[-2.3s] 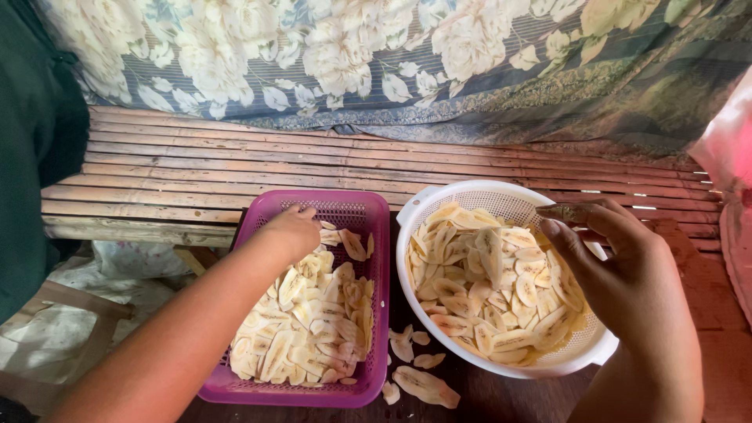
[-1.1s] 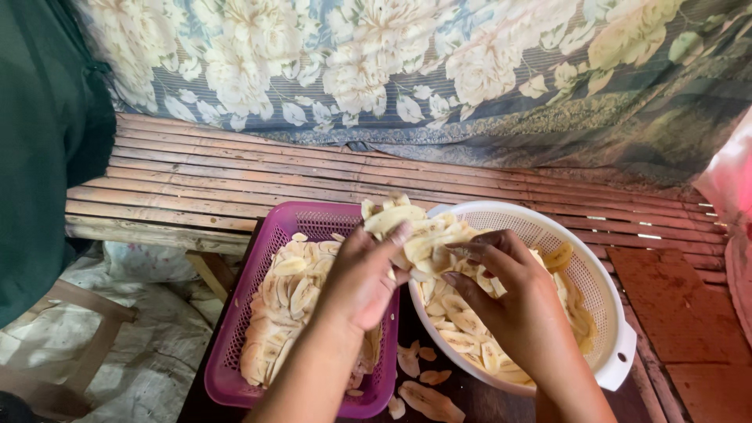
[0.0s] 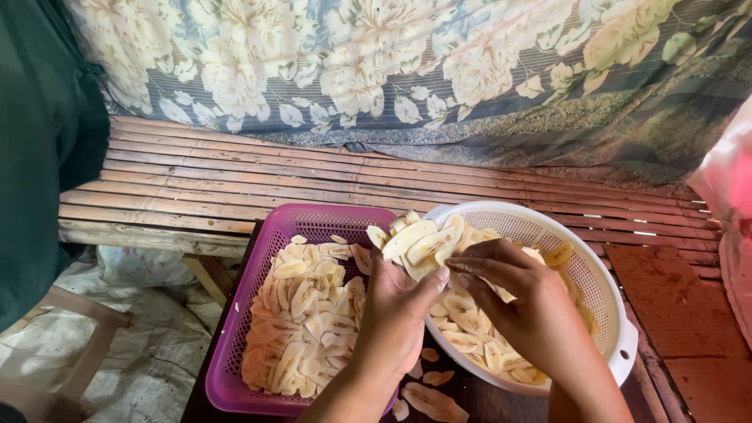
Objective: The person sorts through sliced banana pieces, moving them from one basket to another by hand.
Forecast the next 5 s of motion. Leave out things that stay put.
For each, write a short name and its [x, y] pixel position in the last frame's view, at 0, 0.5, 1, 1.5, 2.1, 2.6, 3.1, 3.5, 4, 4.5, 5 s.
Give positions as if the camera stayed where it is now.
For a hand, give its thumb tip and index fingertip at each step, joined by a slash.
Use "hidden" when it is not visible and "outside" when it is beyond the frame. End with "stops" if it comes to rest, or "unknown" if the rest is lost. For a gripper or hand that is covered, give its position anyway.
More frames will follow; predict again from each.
bunch of banana slices: [421, 243] [430, 247] [434, 246] [436, 248] [427, 241] [432, 241] [450, 256] [449, 259] [447, 256] [448, 263] [454, 266]
left hand: [442, 270]/[421, 229] [441, 273]/[433, 226] [432, 271]/[419, 234] [456, 286]/[431, 228] [428, 261]/[412, 220] [431, 267]/[420, 221] [448, 278]/[451, 250] [452, 285]/[453, 245] [444, 269]/[444, 250] [456, 281]/[459, 262] [462, 278]/[462, 262]
right hand: [467, 284]/[456, 261] [491, 263]/[487, 242] [520, 250]/[517, 241] [482, 281]/[468, 257] [519, 257]/[521, 250] [562, 249]/[564, 239] [499, 284]/[496, 249] [482, 283]/[489, 247] [514, 287]/[513, 270] [474, 288]/[464, 251] [487, 274]/[477, 256]

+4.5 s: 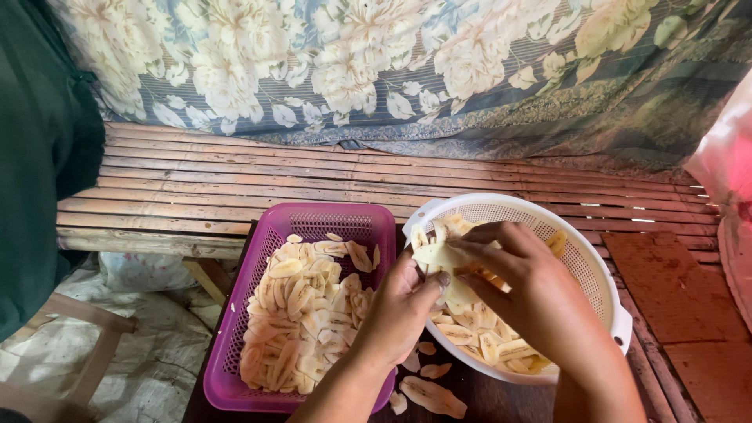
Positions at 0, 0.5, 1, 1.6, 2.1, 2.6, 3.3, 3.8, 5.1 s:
bunch of banana slices: [438, 258] [444, 262] [448, 272] [470, 285] [459, 278] [440, 264] [421, 257] [420, 254] [450, 280]
left hand: [447, 276]/[450, 257] [452, 273]/[452, 257] [449, 274]/[456, 261] [462, 293]/[477, 260] [448, 287]/[453, 236] [435, 264]/[432, 228] [418, 253]/[421, 223] [417, 247]/[433, 227] [449, 272]/[458, 262]
right hand: [462, 282]/[451, 246] [475, 268]/[465, 250] [482, 259]/[476, 243] [504, 239]/[482, 227] [587, 225]/[587, 204] [487, 263]/[481, 254] [534, 249]/[533, 235] [537, 254]/[524, 246] [502, 259]/[498, 237]

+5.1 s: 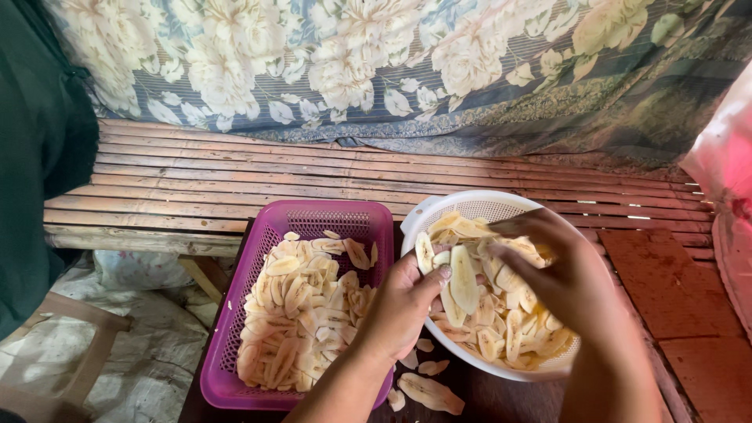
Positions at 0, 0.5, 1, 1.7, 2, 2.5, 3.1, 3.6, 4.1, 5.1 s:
bunch of banana slices: [449, 276] [438, 270] [439, 274] [433, 274] [437, 281] [461, 293] hidden hidden hidden hidden
left hand: [448, 268]/[457, 259] [438, 258]/[452, 249] [439, 259]/[455, 250] [397, 235]/[429, 220] [388, 237]/[440, 217] [400, 239]/[438, 217] [390, 248]/[407, 201] [366, 204]/[374, 196] [299, 244]/[301, 238] [323, 211]/[328, 205]
right hand: [501, 255]/[497, 233] [541, 243]/[532, 239] [566, 242]/[569, 219] [546, 282]/[546, 241] [549, 290]/[537, 269] [492, 261]/[490, 248] [448, 268]/[452, 258] [527, 227]/[533, 217] [532, 225]/[539, 228] [485, 248]/[480, 232]

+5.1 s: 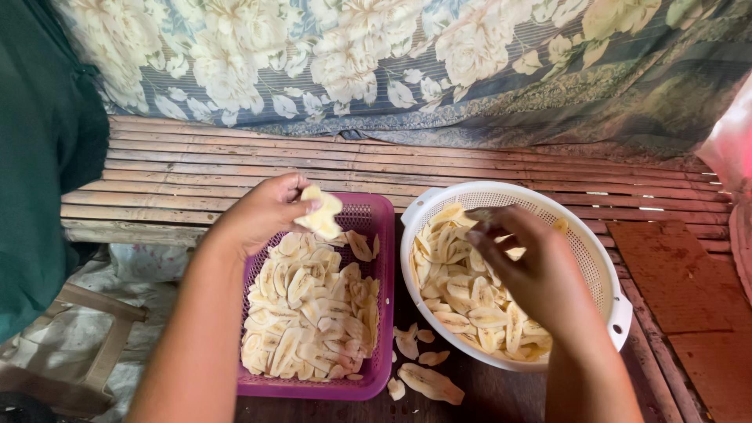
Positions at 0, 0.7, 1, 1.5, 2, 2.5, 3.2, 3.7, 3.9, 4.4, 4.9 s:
small bunch of banana slices: [320, 213] [428, 245] [434, 251] [422, 251] [420, 251] [425, 225] [426, 223] [425, 226] [432, 231] [425, 240] [420, 234]
left hand: [317, 206]/[323, 200] [423, 268]/[431, 211] [424, 267]/[434, 219] [397, 258]/[417, 201] [395, 252]/[412, 204] [417, 258]/[404, 195] [418, 251]/[404, 195] [407, 235]/[405, 204] [412, 238]/[411, 209] [412, 237]/[418, 217] [407, 247]/[413, 217]
right hand: [476, 243]/[472, 227] [443, 269]/[449, 234] [461, 255]/[464, 246] [440, 275]/[436, 247] [429, 277]/[423, 259] [493, 245]/[487, 230] [445, 257]/[453, 244] [513, 230]/[514, 223] [480, 239]/[480, 233] [458, 254]/[463, 246] [523, 224]/[526, 216]

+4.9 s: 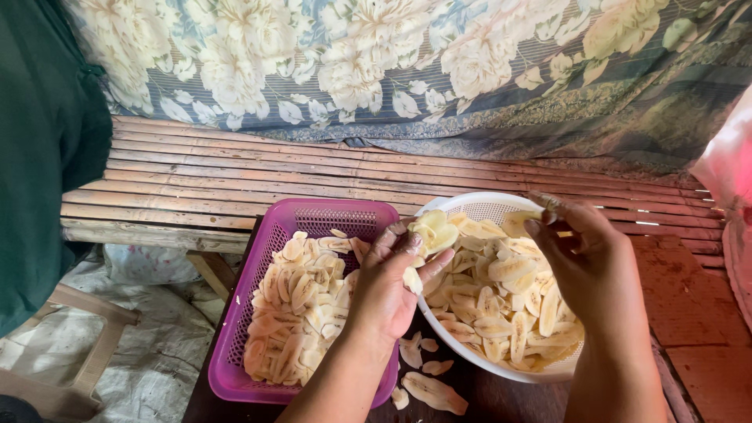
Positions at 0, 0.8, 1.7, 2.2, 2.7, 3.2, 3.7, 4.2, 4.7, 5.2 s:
small bunch of banana slices: [430, 237] [444, 251] [448, 259] [446, 249] [451, 251] [456, 250] [439, 254] [438, 290] [442, 283] [433, 282]
left hand: [417, 251]/[423, 221] [431, 247]/[439, 235] [435, 254]/[451, 240] [433, 244]/[440, 236] [442, 256]/[449, 245] [441, 250]/[445, 253] [438, 252]/[445, 249] [450, 259]/[457, 256] [433, 266]/[455, 225] [444, 263]/[451, 223]
right hand: [532, 230]/[534, 222] [477, 255]/[477, 250] [477, 261]/[466, 248] [488, 255]/[477, 246] [500, 235]/[494, 232] [482, 245]/[483, 240] [524, 222]/[515, 218] [478, 258]/[472, 249] [476, 277]/[471, 249] [504, 255]/[498, 243]

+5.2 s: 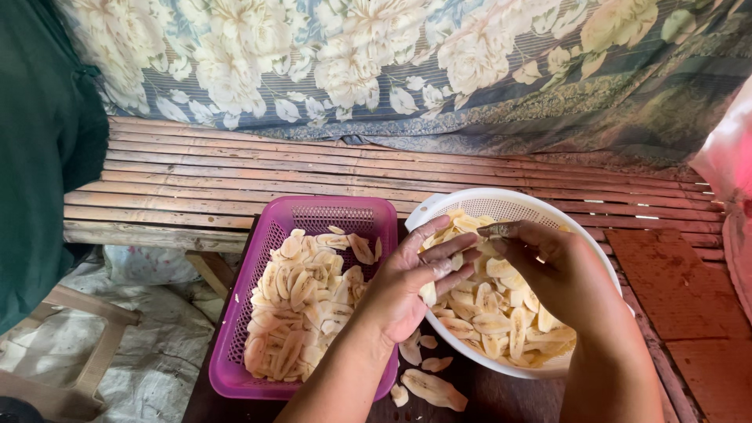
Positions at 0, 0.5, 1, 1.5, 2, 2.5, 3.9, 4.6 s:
small bunch of banana slices: [432, 280] [433, 295] [433, 269] [439, 264] [446, 259] hidden [448, 276] hidden
left hand: [444, 261]/[451, 221] [460, 266]/[465, 241] [419, 251]/[438, 217] [411, 244]/[440, 215] [432, 263]/[443, 210] [468, 273]/[468, 249] [449, 278]/[449, 271] [414, 355]/[419, 306]
right hand: [504, 252]/[498, 240] [485, 257]/[485, 251] [523, 246]/[519, 245] [445, 296]/[440, 272] [514, 259]/[506, 245] [483, 269]/[475, 253] [510, 275]/[500, 257] [456, 364]/[443, 331]

